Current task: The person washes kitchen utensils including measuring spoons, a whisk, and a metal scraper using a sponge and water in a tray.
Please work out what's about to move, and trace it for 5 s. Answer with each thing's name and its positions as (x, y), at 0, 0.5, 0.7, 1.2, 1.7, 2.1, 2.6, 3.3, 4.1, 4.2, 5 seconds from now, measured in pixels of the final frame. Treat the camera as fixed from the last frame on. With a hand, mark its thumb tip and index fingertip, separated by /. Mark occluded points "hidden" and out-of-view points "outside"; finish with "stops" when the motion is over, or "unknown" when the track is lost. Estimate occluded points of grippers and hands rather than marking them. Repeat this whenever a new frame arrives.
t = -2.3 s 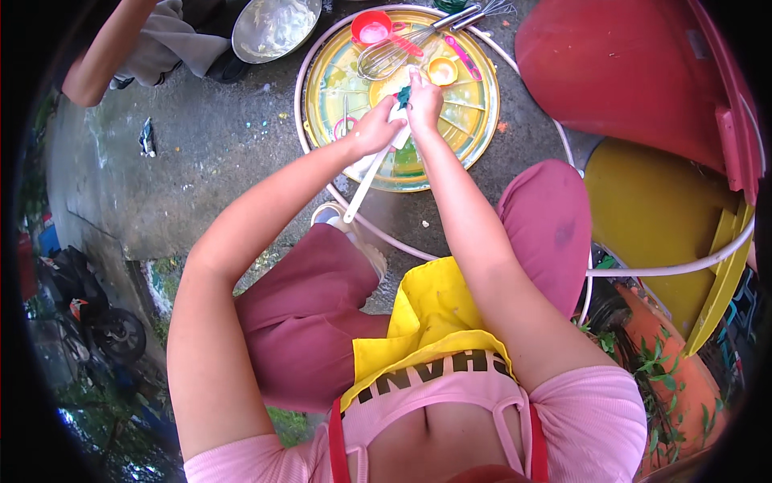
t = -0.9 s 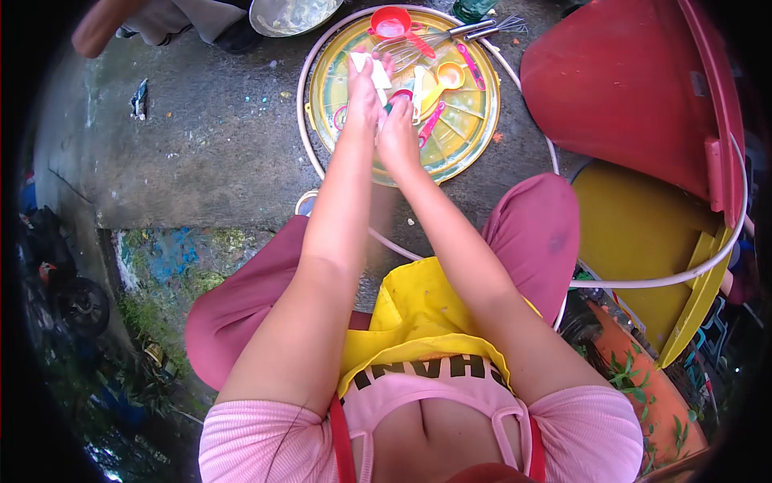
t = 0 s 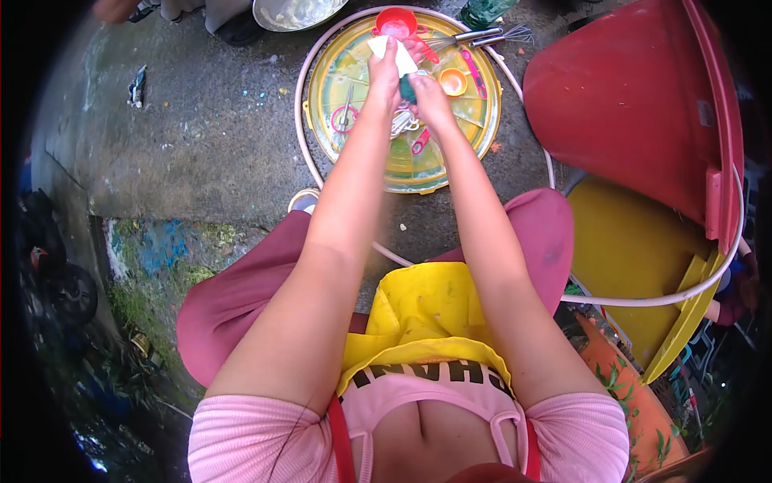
white plastic spatula: (403, 70) (379, 79) (379, 83) (409, 102) (402, 87) (391, 93) (368, 93) (372, 94) (333, 100) (336, 99) (380, 117)
green scouring sponge: (408, 89) (389, 99) (397, 109) (411, 97) (399, 89) (391, 97) (392, 133) (398, 135) (391, 171) (397, 174) (384, 99)
left hand: (389, 36)/(406, 38) (348, 36)/(366, 35) (344, 31)/(361, 32) (398, 46)/(409, 53) (387, 41)/(398, 47) (380, 41)/(389, 45) (343, 45)/(355, 47) (343, 49)/(356, 50) (334, 66)/(344, 60) (334, 68)/(346, 60) (382, 69)/(389, 56)
right hand: (409, 74)/(404, 85) (388, 86)/(390, 105) (396, 97)/(396, 112) (411, 84)/(396, 91) (396, 80)/(395, 93) (386, 92)/(382, 95) (384, 118)/(384, 129) (398, 112)/(395, 130) (399, 172)/(394, 171) (404, 176)/(402, 174) (364, 94)/(375, 98)

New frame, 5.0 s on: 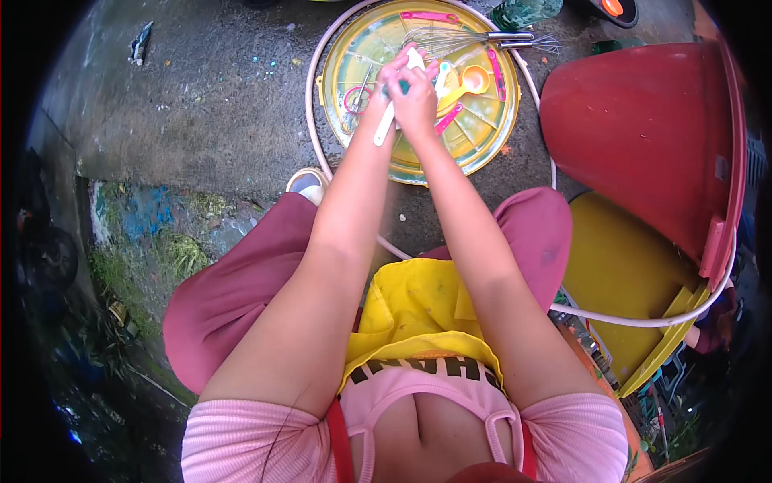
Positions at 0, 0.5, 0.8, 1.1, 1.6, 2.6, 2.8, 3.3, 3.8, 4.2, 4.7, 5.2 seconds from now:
white plastic spatula: (394, 104) (426, 101) (422, 109) (423, 109) (431, 118) (429, 129) (383, 60) (415, 73) (559, 41) outside hidden hidden
green scouring sponge: (404, 87) (454, 59) (448, 66) (456, 62) (469, 58) (402, 85) (383, 93) (441, 98) (546, 107) (602, 37) (441, 142) (393, 155)
left hand: (405, 56)/(412, 43) (429, 54)/(452, 49) (432, 60)/(454, 63) (429, 57)/(458, 60) (462, 91)/(469, 80) (432, 46)/(446, 39) (372, 29)/(384, 14) (393, 21)/(397, 27) (424, 19)/(427, 26) (411, 111)/(406, 93) (399, 93)/(405, 85) (400, 70)/(399, 67)
right hand: (384, 79)/(395, 84) (447, 54)/(452, 50) (438, 64)/(449, 48) (436, 58)/(436, 42) (463, 48)/(463, 64) (413, 54)/(424, 35) (378, 97)/(400, 64) (434, 94)/(429, 103) (549, 92)/(548, 93) (608, 26)/(596, 26) (435, 144)/(453, 138) (400, 162)/(400, 156)

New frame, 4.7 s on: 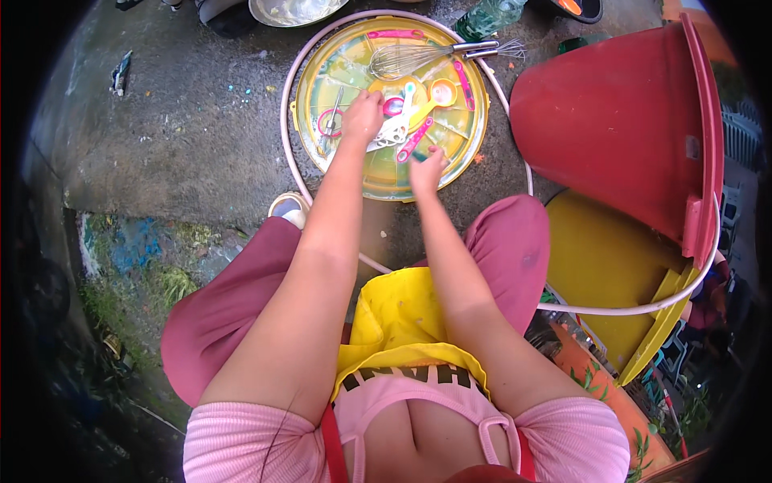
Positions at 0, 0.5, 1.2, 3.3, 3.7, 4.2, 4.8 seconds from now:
green scouring sponge: (420, 156) (373, 172) (403, 171) (509, 76) (470, 92) (474, 98) (422, 163)
large metal whisk: (429, 53) (429, 53) (429, 53) (465, 94) (452, 82) (427, 121) (402, 78)
left hand: (376, 110)/(381, 102) (376, 87)/(375, 84) (414, 113)/(415, 96) (491, 67)/(491, 54) (458, 23)/(481, 43) (443, 125)/(445, 118) (417, 80)/(416, 81)
right hand: (414, 158)/(431, 150) (380, 178)/(380, 173) (403, 179)/(404, 167) (536, 69)/(504, 76) (465, 87)/(470, 82) (495, 85)/(485, 84) (426, 178)/(422, 167)

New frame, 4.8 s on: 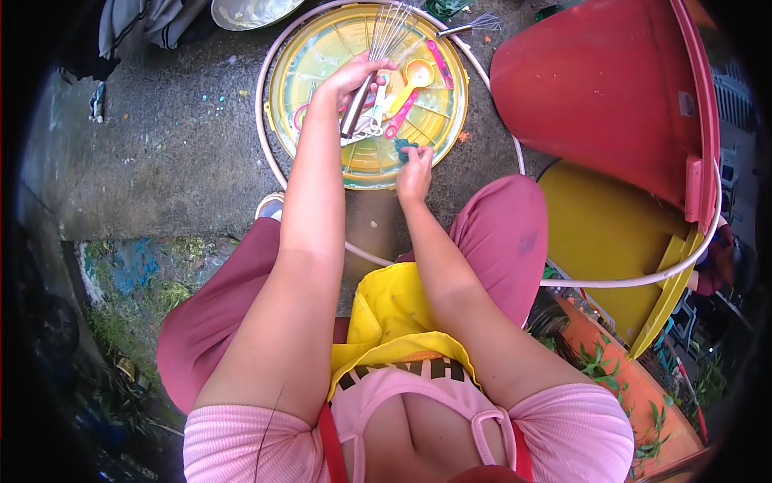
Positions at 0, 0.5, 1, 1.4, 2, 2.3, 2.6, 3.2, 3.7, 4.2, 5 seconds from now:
green scouring sponge: (405, 149) (369, 170) (406, 141) (414, 54) (694, 59) (646, 82) (647, 211) (661, 172) (668, 142) (710, 286) hidden
large metal whisk: (374, 64) (375, 57) (383, 66) (406, 113) (556, 306) (593, 286) (544, 294) (609, 196) (614, 358) (599, 280) (695, 197)
left hand: (388, 64)/(388, 65) (384, 46)/(385, 52) (372, 48)/(389, 55) (391, 103)/(407, 94) (580, 409)/(554, 260) (587, 372)/(635, 225) (560, 391)/(573, 225) (493, 416)/(502, 311) (587, 467)/(585, 390) (564, 421)/(541, 328) (605, 440)/(611, 372)
right hand: (411, 163)/(406, 152) (383, 176)/(381, 168) (398, 147)/(401, 140) (393, 42)/(419, 49) (712, 82)/(685, 51) (664, 76)/(638, 56) (676, 192)/(670, 151) (508, 283)/(481, 254) (680, 93)/(662, 106) (675, 334)/(733, 240) (702, 332)/(715, 299)

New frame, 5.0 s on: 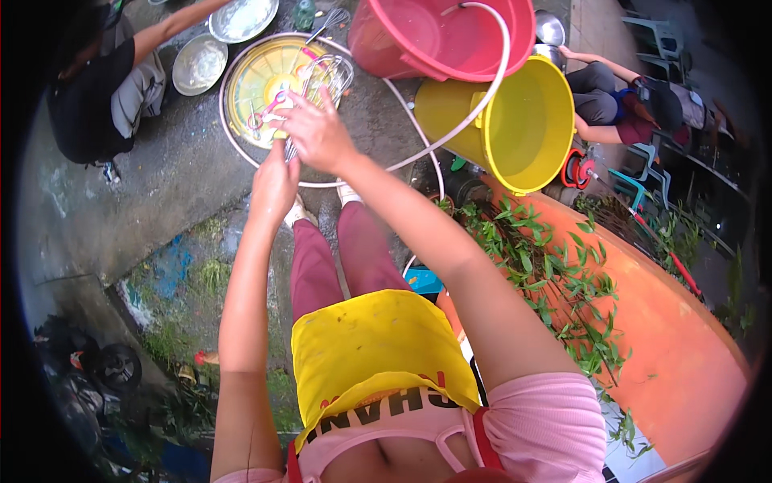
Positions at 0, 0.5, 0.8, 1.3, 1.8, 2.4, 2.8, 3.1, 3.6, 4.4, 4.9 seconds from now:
green scouring sponge: hidden hidden hidden (353, 88) (360, 114) (339, 118) (343, 123) (346, 133) (339, 135) (322, 143) (308, 162)
large metal whisk: (310, 103) (291, 129) (307, 110) (300, 156) (306, 161) (304, 166) (297, 169) (301, 171) (307, 172) (298, 182) (302, 182)
left hand: (296, 158)/(284, 144) (286, 161)/(275, 137) (287, 164)/(275, 147) (291, 186)/(278, 166) (312, 178)/(293, 149) (298, 174)/(308, 177) (295, 184)/(282, 170) (299, 188)/(286, 169) (294, 179)/(305, 192) (284, 175)/(301, 201) (291, 170)/(307, 195)
right hand: (292, 130)/(275, 128) (302, 117)/(289, 107) (286, 138)/(271, 136) (354, 63)/(346, 80) (370, 96)/(354, 97) (353, 108)/(330, 113) (353, 105)/(334, 116) (353, 113)/(338, 133) (350, 131)/(335, 138) (333, 148)/(319, 132) (317, 160)/(309, 154)

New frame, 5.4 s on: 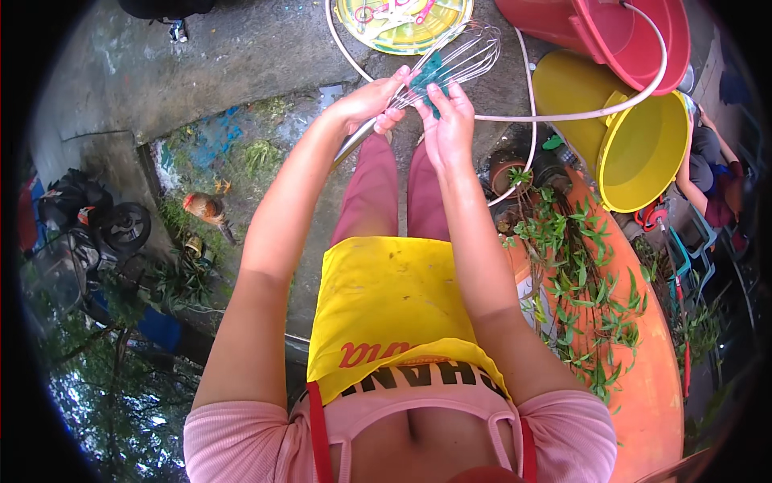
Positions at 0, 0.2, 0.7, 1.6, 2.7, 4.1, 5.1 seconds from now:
green scouring sponge: (429, 80) (428, 92) (411, 93) (476, 70) (420, 81) (519, 63) (524, 49)
large metal whisk: (410, 91) (411, 93) (411, 93) (396, 90) (408, 83) (455, 64) (477, 69)
left hand: (407, 69)/(420, 91) (408, 69)/(404, 103) (416, 70)/(407, 103) (395, 73)/(405, 96) (413, 90)/(414, 83) (452, 86)/(457, 54) (474, 86)/(480, 58)
right hand: (438, 85)/(433, 71) (428, 103)/(424, 85) (411, 104)/(405, 96) (486, 79)/(490, 69) (429, 91)/(417, 76) (515, 73)/(522, 54) (526, 46)/(525, 36)

